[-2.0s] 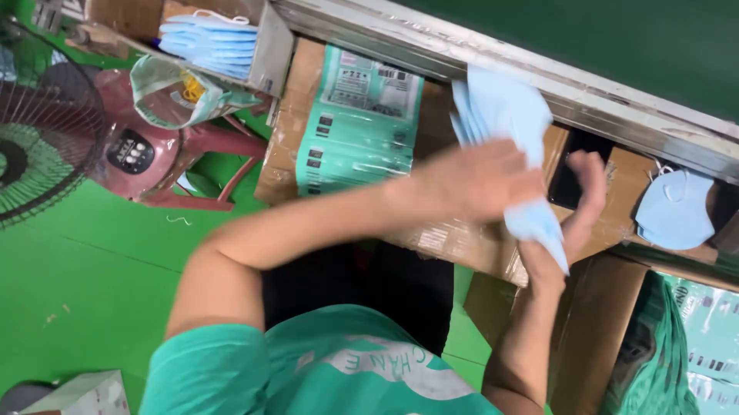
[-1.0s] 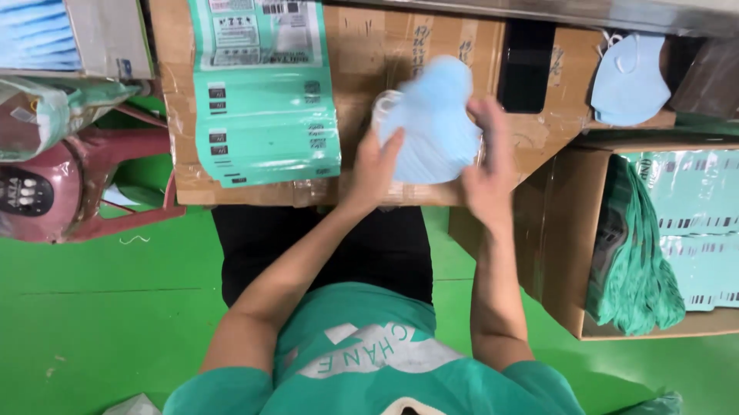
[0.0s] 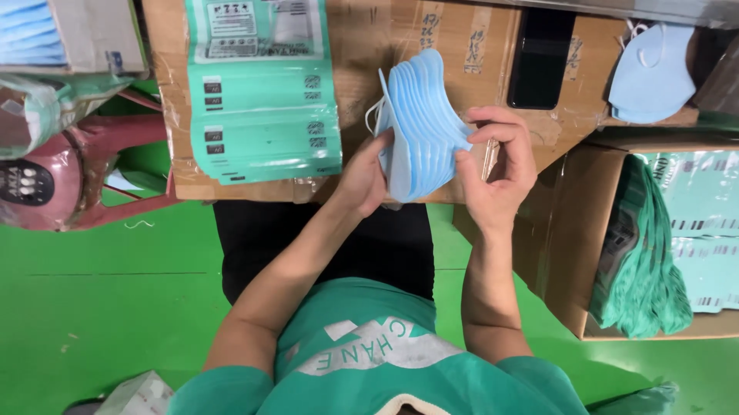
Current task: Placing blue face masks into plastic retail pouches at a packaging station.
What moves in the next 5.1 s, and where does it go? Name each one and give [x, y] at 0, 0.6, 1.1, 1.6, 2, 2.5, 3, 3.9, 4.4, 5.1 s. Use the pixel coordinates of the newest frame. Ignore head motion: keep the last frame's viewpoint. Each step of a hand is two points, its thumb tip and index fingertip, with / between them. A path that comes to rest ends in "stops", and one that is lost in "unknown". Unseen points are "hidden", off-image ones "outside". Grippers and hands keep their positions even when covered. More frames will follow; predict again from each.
stack of blue face masks: [420, 127] [419, 128] [311, 184] [153, 198] [321, 163] [476, 158] [483, 131] [358, 109] [397, 126] [390, 183]
green printed plastic pouch: [259, 41] [259, 41] [259, 41] [259, 41] [259, 41] [259, 41] [259, 41] [297, 27] [346, 56] [386, 59]
left hand: [388, 132]/[411, 127] [386, 134]/[404, 128] [256, 206]/[272, 167] [117, 235]/[124, 195] [257, 178]/[246, 148] [450, 181]/[448, 103] [428, 169]/[427, 116] [311, 89]/[309, 82] [360, 179]/[360, 163] [292, 106]/[317, 103]
right hand: [460, 150]/[475, 139] [461, 149]/[458, 138] [258, 87]/[251, 80] unknown

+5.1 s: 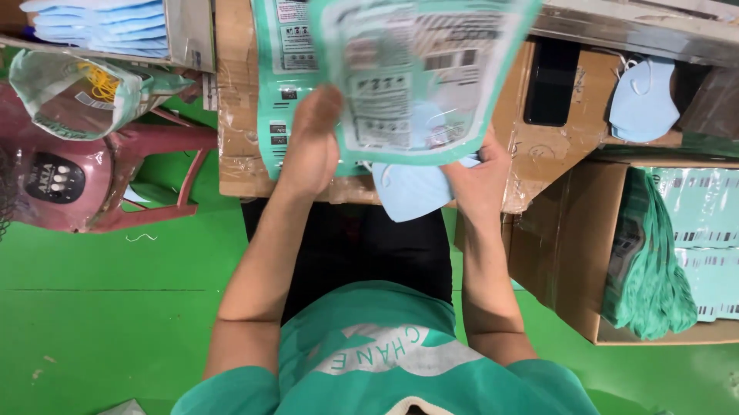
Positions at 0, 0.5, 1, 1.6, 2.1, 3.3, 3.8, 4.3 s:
stack of blue face masks: [418, 173] [426, 119] [427, 141] [454, 202] [453, 210] hidden hidden hidden
green printed plastic pouch: [413, 71] [361, 73] [419, 139] [414, 197] [405, 204] hidden hidden hidden
stack of green plastic pouches: [289, 92] [289, 92] [289, 92] [289, 92] [289, 92] [322, 81] [307, 83] [317, 107]
green printed plastic pouch: hidden hidden hidden [404, 47] [404, 47] [306, 37] [290, 33] [310, 60]
left hand: [342, 102]/[360, 103] [398, 139]/[388, 126] [449, 226]/[462, 208] [394, 184]/[394, 171] [428, 203]/[430, 190] [257, 99]/[296, 93] [239, 87]/[230, 55] outside
right hand: [433, 150]/[442, 133] [443, 151]/[438, 129] [468, 166]/[483, 150] [519, 172]/[520, 166] [478, 190]/[482, 189] [398, 75]/[372, 78] [427, 71]/[403, 47] [423, 74]/[410, 50]

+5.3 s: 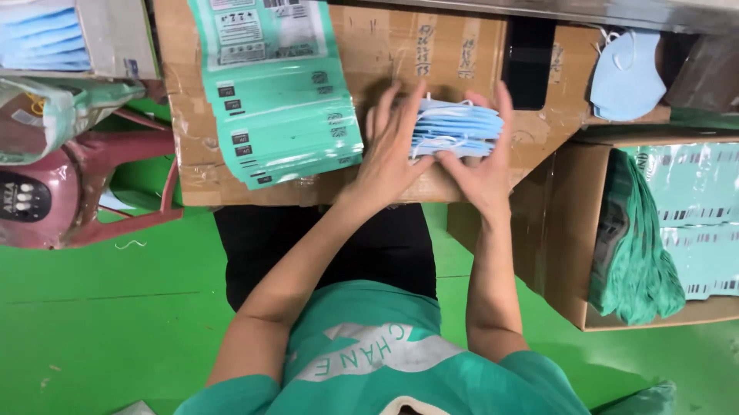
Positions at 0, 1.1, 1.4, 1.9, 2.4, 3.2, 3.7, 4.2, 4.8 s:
stack of blue face masks: [454, 127] [428, 116] [427, 119] [429, 121] [431, 122] [431, 129] [433, 127] [460, 153] [438, 127]
left hand: [434, 161]/[420, 86] [414, 151]/[409, 126] [414, 153]/[407, 128] [415, 154]/[407, 128] [418, 154]/[409, 128] [419, 158]/[409, 129] [421, 156]/[414, 133] [426, 161]/[428, 130] [406, 131]/[423, 120]
right hand: [448, 145]/[500, 88] [437, 161]/[440, 157] [437, 160]/[441, 155] [431, 158]/[438, 140] [435, 155]/[463, 123] [440, 157]/[475, 116] [443, 162]/[453, 141] [446, 156]/[515, 113] [558, 136]/[558, 115]

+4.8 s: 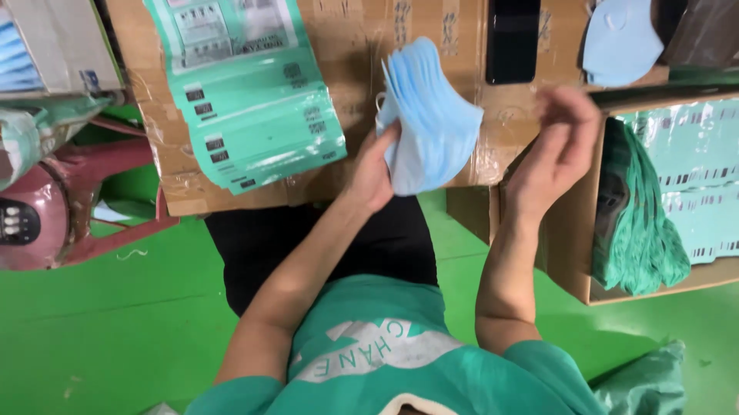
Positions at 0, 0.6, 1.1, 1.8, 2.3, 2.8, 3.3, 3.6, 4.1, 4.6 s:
stack of blue face masks: [427, 118] [428, 129] [423, 126] [453, 118] [466, 106] [382, 67] [311, 85] [344, 131] [396, 157] [368, 107]
green printed plastic pouch: [231, 40] [231, 40] [231, 40] [231, 40] [231, 40] [218, 28] [164, 49] [214, 98] [344, 66] [267, 85]
left hand: [394, 124]/[412, 111] [399, 134]/[421, 126] [397, 132]/[416, 122] [432, 146]/[412, 85] [429, 152]/[420, 94] [237, 47]/[246, 48] [257, 63]/[257, 56] [275, 99]/[270, 90] [292, 164]/[243, 119] [328, 153]/[325, 135]
right hand: [552, 122]/[551, 99] [468, 137]/[471, 129] [456, 140]/[464, 130] [433, 147]/[505, 69] [477, 114]/[492, 85] [409, 55]/[401, 15] [335, 64]/[340, 24] [356, 118]/[361, 100] [406, 124]/[417, 98] [387, 149]/[395, 113]

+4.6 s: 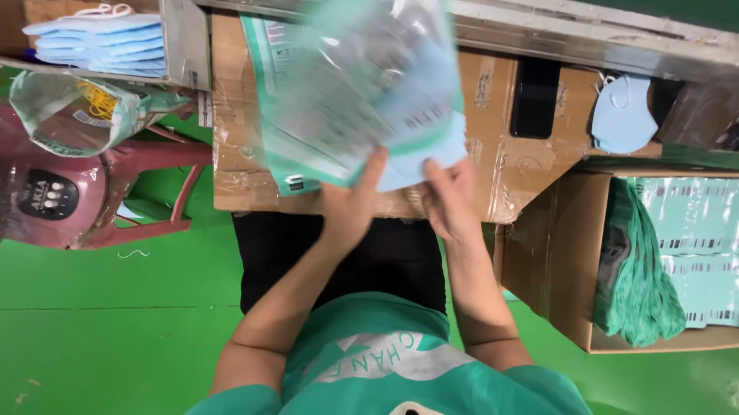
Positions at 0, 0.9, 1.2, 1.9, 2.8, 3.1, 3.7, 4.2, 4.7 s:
stack of blue face masks: [423, 127] [398, 90] [408, 119] [437, 200] hidden hidden hidden hidden hidden
green printed plastic pouch: [364, 92] [432, 98] [501, 196] [511, 202] outside outside hidden hidden hidden
stack of blue face masks: hidden outside outside outside outside [489, 93] [486, 179] [473, 150] [462, 167]
left hand: [385, 161]/[383, 147] [446, 232]/[449, 218] [447, 191]/[453, 166] [393, 174]/[398, 164] outside [465, 95]/[500, 66] [458, 203]/[454, 135] [457, 178]/[451, 149] [460, 191]/[451, 160]
right hand: [436, 161]/[442, 134] [448, 162]/[455, 145] [439, 192]/[458, 169] [484, 165]/[493, 163] [481, 75]/[505, 33] [488, 121]/[576, 57] [457, 196]/[516, 145] [483, 178]/[505, 164] [496, 178]/[494, 183]

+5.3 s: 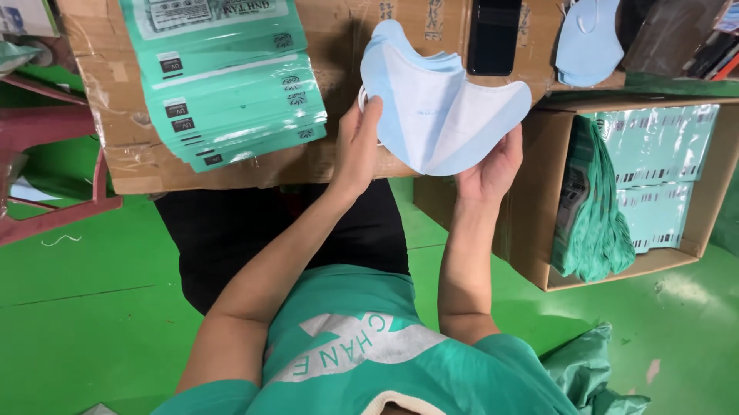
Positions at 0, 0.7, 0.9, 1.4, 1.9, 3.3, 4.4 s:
stack of blue face masks: [433, 106] [456, 108] [463, 121] [460, 114] [402, 64] [208, 102] hidden
green printed plastic pouch: [210, 23] [210, 23] [210, 23] [210, 23] outside [21, 45] [325, 306]
left hand: [377, 101]/[394, 95] [420, 132]/[425, 84] [421, 135]/[435, 84] [418, 137]/[419, 78] [215, 26]/[224, 25] [222, 125]/[216, 99] [349, 281]/[332, 265]
right hand: [516, 116]/[501, 93] [483, 133]/[488, 109] [445, 134]/[503, 85] [458, 126]/[473, 96] [442, 47]/[426, 17] [274, 56]/outside [379, 185]/[390, 168]

